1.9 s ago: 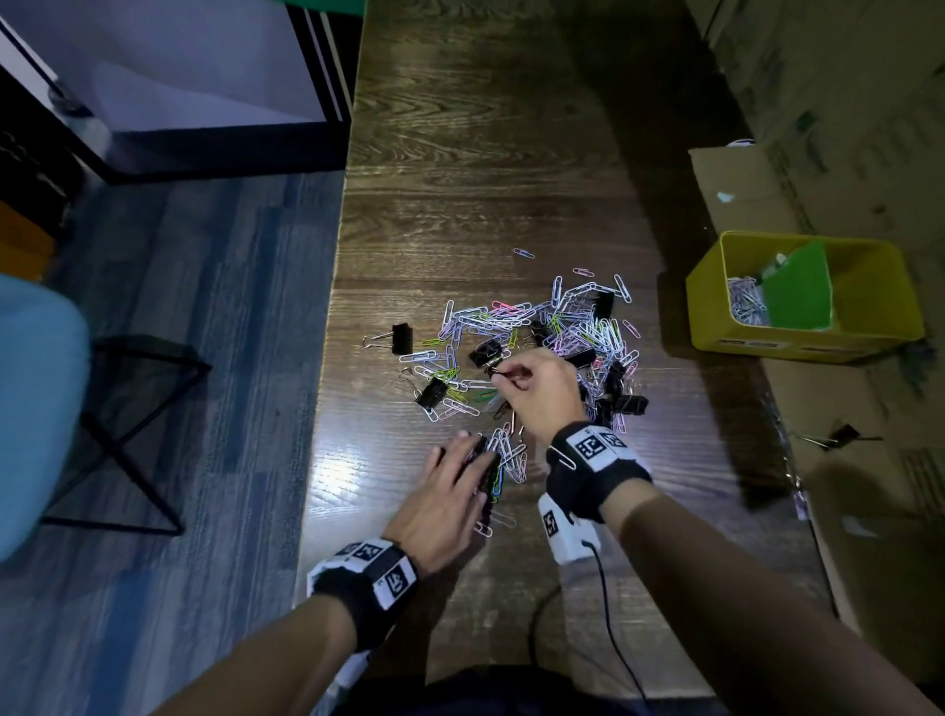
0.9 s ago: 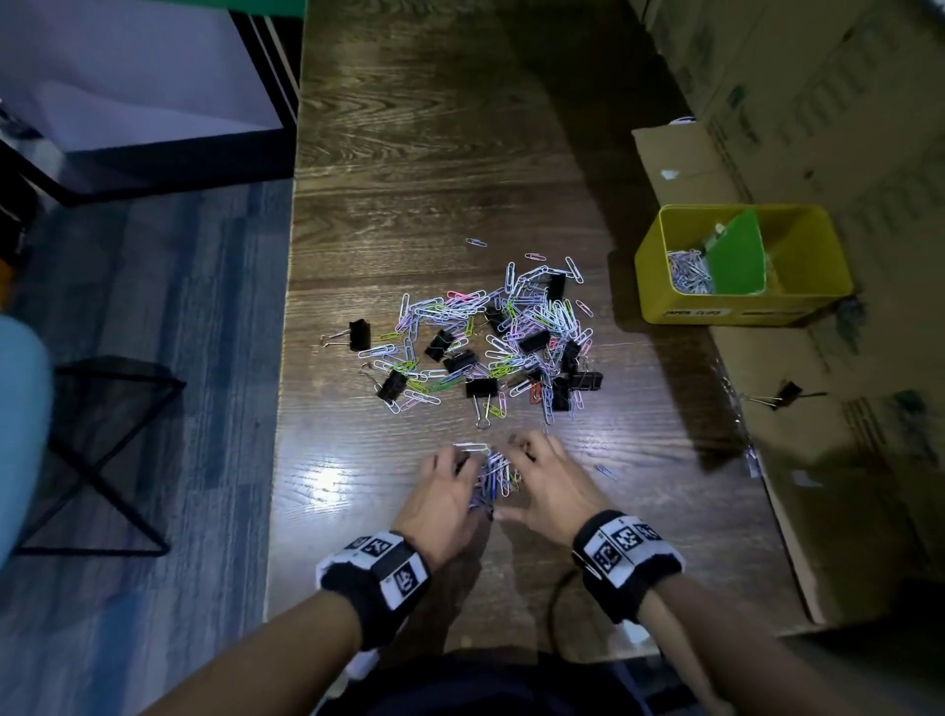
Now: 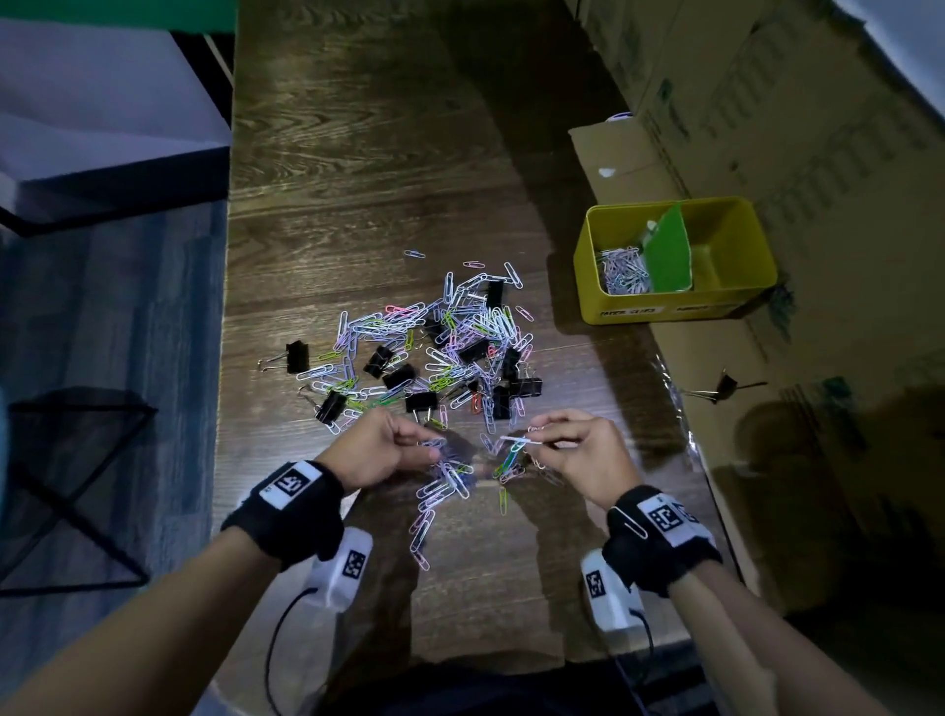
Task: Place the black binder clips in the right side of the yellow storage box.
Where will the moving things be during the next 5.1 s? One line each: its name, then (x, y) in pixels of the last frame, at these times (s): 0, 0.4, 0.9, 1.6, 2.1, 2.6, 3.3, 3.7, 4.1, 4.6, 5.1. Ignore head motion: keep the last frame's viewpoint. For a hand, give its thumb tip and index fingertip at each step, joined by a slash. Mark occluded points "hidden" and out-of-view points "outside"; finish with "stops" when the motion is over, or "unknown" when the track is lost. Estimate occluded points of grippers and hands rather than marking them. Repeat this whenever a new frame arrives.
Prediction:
bunch of paper clips: (443, 461) (558, 302) hidden hidden hidden hidden hidden hidden hidden hidden hidden
bunch of paper clips: (514, 452) (619, 339) (650, 230) hidden hidden hidden hidden hidden hidden hidden hidden
bunch of paper clips: hidden (438, 497) (438, 497) (438, 497) (471, 485) (468, 494) (470, 459) (492, 405) (623, 245) hidden hidden
bunch of paper clips: hidden hidden hidden hidden hidden hidden hidden (570, 431) (675, 307) (629, 245) hidden
left hand: (441, 459)/(450, 446) (551, 301)/(564, 298) (619, 256)/(626, 249) (453, 467)/(463, 472) (454, 490)/(449, 497) (455, 504)/(470, 470) (458, 462)/(460, 456) (491, 412)/(466, 418) (628, 254)/(610, 267) (587, 243)/(601, 235) (433, 397)/(428, 379)
right hand: (527, 451)/(526, 433) (639, 344)/(641, 327) (660, 224)/(665, 210) (570, 384)/(568, 383) (475, 514)/(486, 461) (479, 507)/(476, 474) (502, 475)/(502, 481) (558, 422)/(565, 413) (667, 292)/(678, 278) (635, 241)/(637, 234) (568, 269)/(564, 246)

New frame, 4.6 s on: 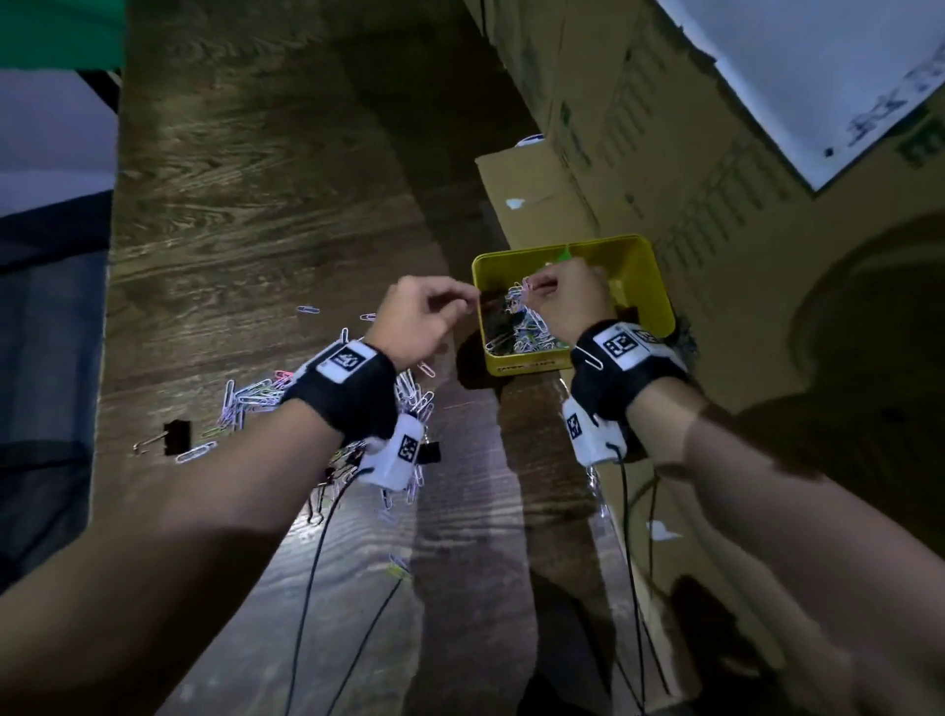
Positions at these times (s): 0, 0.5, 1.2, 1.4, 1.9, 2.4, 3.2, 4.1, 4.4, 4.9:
black binder clip: (177, 437) (177, 437) (177, 437) (176, 430) (174, 414) (171, 398) hidden (177, 389) stops
black binder clip: hidden hidden hidden (227, 396) (230, 349) stops
black binder clip: (298, 438) (298, 438) (298, 438) (292, 430) (277, 410) (262, 389) hidden (314, 344) stops
black binder clip: hidden hidden (298, 509) (310, 514) (372, 510) stops
black binder clip: (210, 491) (210, 491) (210, 491) (210, 491) (210, 491) (210, 491) (210, 491) (237, 523) (289, 510) (308, 499)
bunch of paper clips: hidden hidden hidden hidden hidden hidden hidden (245, 470) (266, 491) (284, 499)
left hand: (464, 304)/(479, 294) (316, 477)/(314, 455) (226, 440)/(230, 438) (190, 391)/(194, 389) (171, 394)/(174, 370) (177, 410)/(177, 387) (212, 389)/(210, 387) (232, 475)/(253, 427) (261, 474)/(276, 424) (296, 523)/(300, 470)
right hand: (524, 293)/(529, 284) (436, 340)/(433, 313) (311, 513)/(284, 483) (313, 515)/(302, 497) (268, 455)/(258, 422) (249, 423)/(230, 397) (275, 408)/(265, 353) (236, 531)/(245, 536) (297, 520)/(282, 515) (307, 538)/(311, 517)

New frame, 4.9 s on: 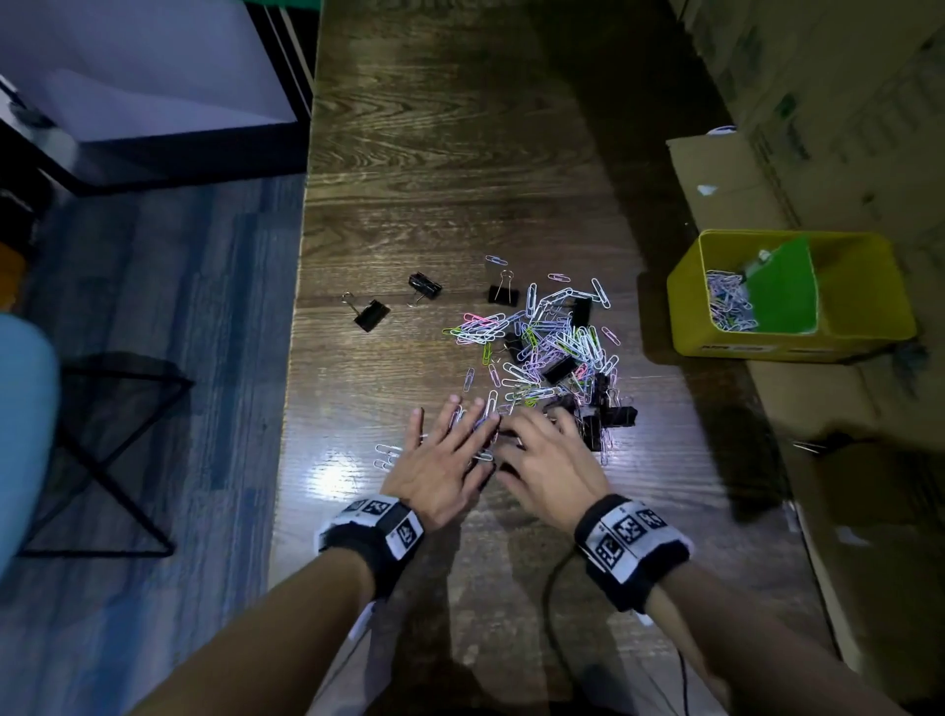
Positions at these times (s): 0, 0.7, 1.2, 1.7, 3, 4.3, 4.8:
black binder clip: (493, 438) (511, 426) stops
bunch of paper clips: (475, 435) (475, 498) (473, 521) (477, 480) hidden hidden hidden
bunch of paper clips: hidden hidden hidden (541, 497) (740, 275) hidden hidden
bunch of paper clips: hidden hidden hidden hidden (530, 508) (497, 527) (517, 536)
left hand: (488, 461)/(491, 411) (476, 505)/(467, 453) (469, 525)/(472, 497) (474, 496)/(470, 494) (725, 262)/(730, 259) (481, 549)/(479, 502) (500, 555)/(508, 490)
right hand: (501, 476)/(503, 457) (480, 533)/(472, 465) (496, 523)/(491, 504) (542, 511)/(542, 474) (735, 283)/(745, 260) (515, 558)/(519, 500) (510, 573)/(523, 492)

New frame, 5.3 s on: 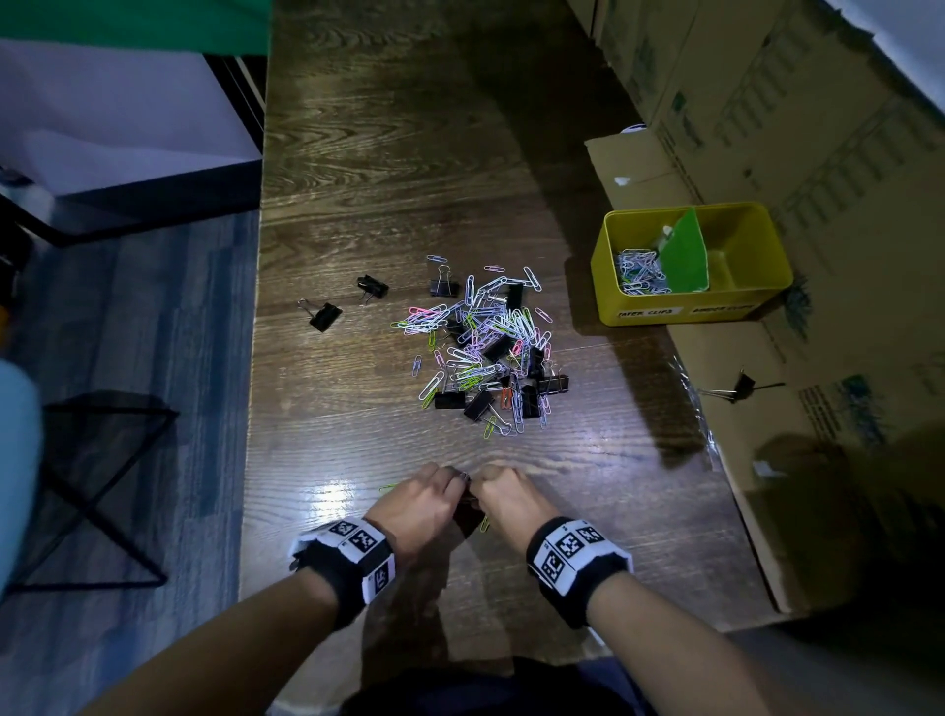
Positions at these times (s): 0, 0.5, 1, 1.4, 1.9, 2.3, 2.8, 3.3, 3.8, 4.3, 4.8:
bunch of paper clips: (468, 499) (480, 478) (462, 445) (645, 246) (657, 239) hidden hidden hidden hidden hidden hidden
bunch of paper clips: hidden hidden (552, 417) (680, 272) (653, 246) hidden hidden hidden hidden hidden hidden
few paper clips: hidden hidden (495, 492) (495, 492) (495, 492) (495, 492) (495, 492) (485, 499) (491, 514) (647, 381) (695, 230)
left hand: (451, 513)/(455, 504) (469, 493)/(459, 488) (457, 444)/(467, 441) (621, 256)/(635, 251) (634, 255)/(640, 249) (552, 295)/(559, 293) (381, 491)/(398, 471) (394, 496)/(412, 492) (427, 512)/(438, 508) (549, 389)/(559, 380) (639, 248)/(648, 245)
right hand: (486, 499)/(483, 498) (490, 486)/(482, 472) (546, 429)/(549, 413) (671, 285)/(678, 268) (649, 248)/(658, 227) (589, 275)/(579, 255) (497, 528)/(488, 458) (500, 508)/(488, 498) (517, 509)/(495, 498) (651, 381)/(640, 370) (699, 228)/(691, 218)

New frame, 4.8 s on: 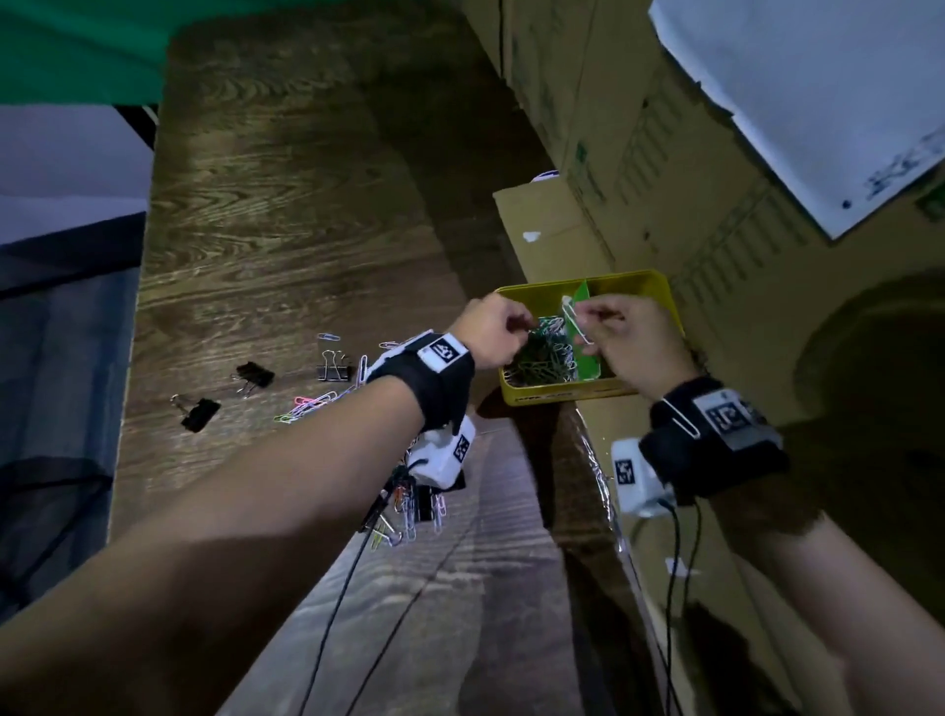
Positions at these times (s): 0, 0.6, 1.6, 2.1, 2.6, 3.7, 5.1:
black binder clip: (364, 512) (364, 512) (360, 506) (347, 520) (525, 555) (532, 559) hidden
black binder clip: (333, 506) (333, 506) (350, 510) (339, 527) (523, 524) hidden hidden
black binder clip: (391, 439) (391, 439) (391, 439) (391, 439) (391, 439) (391, 439) (263, 438)
black binder clip: (431, 455) (431, 455) (409, 462) (472, 429) (583, 448) stops
black binder clip: (418, 508) (418, 508) (418, 508) (418, 508) (418, 508) (531, 531) hidden
black binder clip: (446, 488) (446, 488) (446, 488) (446, 488) (446, 488) (551, 517) hidden
left hand: (524, 333)/(536, 326) (332, 461)/(338, 454) (359, 521)/(350, 497) (358, 532)/(351, 512) (517, 561)/(525, 534) (520, 551)/(530, 523) (267, 450)/(260, 434)
right hand: (578, 318)/(569, 306) (446, 375)/(440, 363) (410, 479)/(394, 452) (463, 442)/(458, 412) (588, 474)/(588, 433) (570, 464)/(573, 464) (404, 522)/(402, 462)

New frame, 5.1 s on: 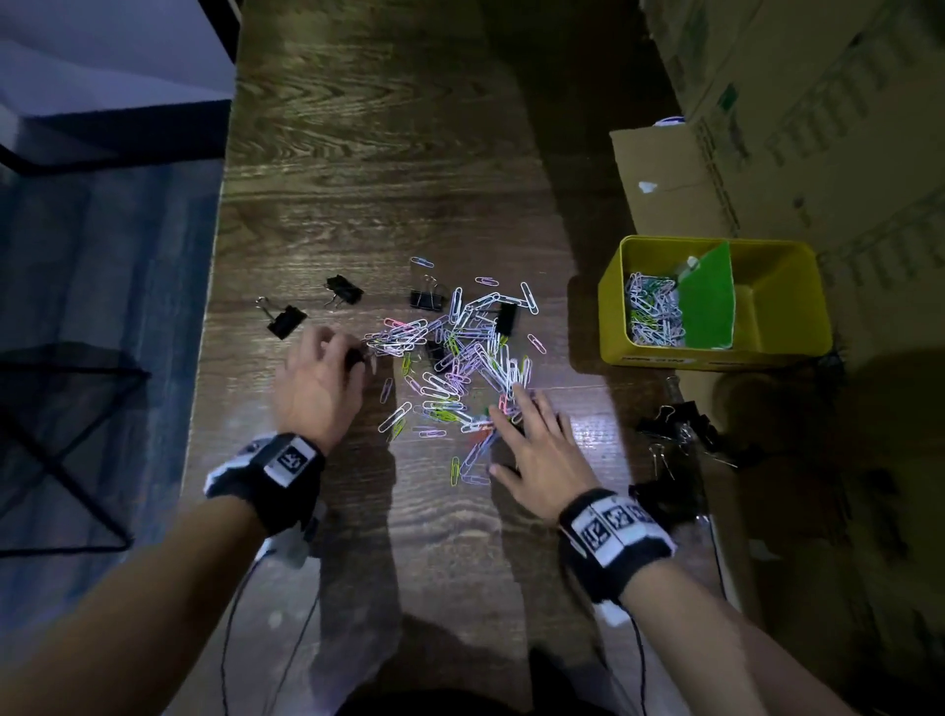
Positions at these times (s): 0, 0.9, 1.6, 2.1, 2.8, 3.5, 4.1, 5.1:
bunch of paper clips: hidden (500, 453) (495, 462) (508, 390) hidden hidden hidden hidden
bunch of paper clips: hidden hidden hidden (624, 420) (766, 255) hidden hidden hidden
bunch of paper clips: hidden hidden hidden (480, 478) (480, 478) (521, 469) (478, 494) (481, 441)
left hand: (360, 368)/(353, 351) (505, 471)/(500, 402) (478, 459)/(478, 454) (500, 389)/(494, 389) (674, 296)/(666, 297) (525, 466)/(526, 427) (464, 516)/(478, 459) (491, 438)/(506, 408)
right hand: (490, 462)/(492, 403) (495, 496)/(524, 410) (530, 472)/(533, 450) (622, 423)/(626, 405) (765, 256)/(779, 237) (617, 343)/(615, 319) (479, 533)/(491, 450) (568, 470)/(577, 443)

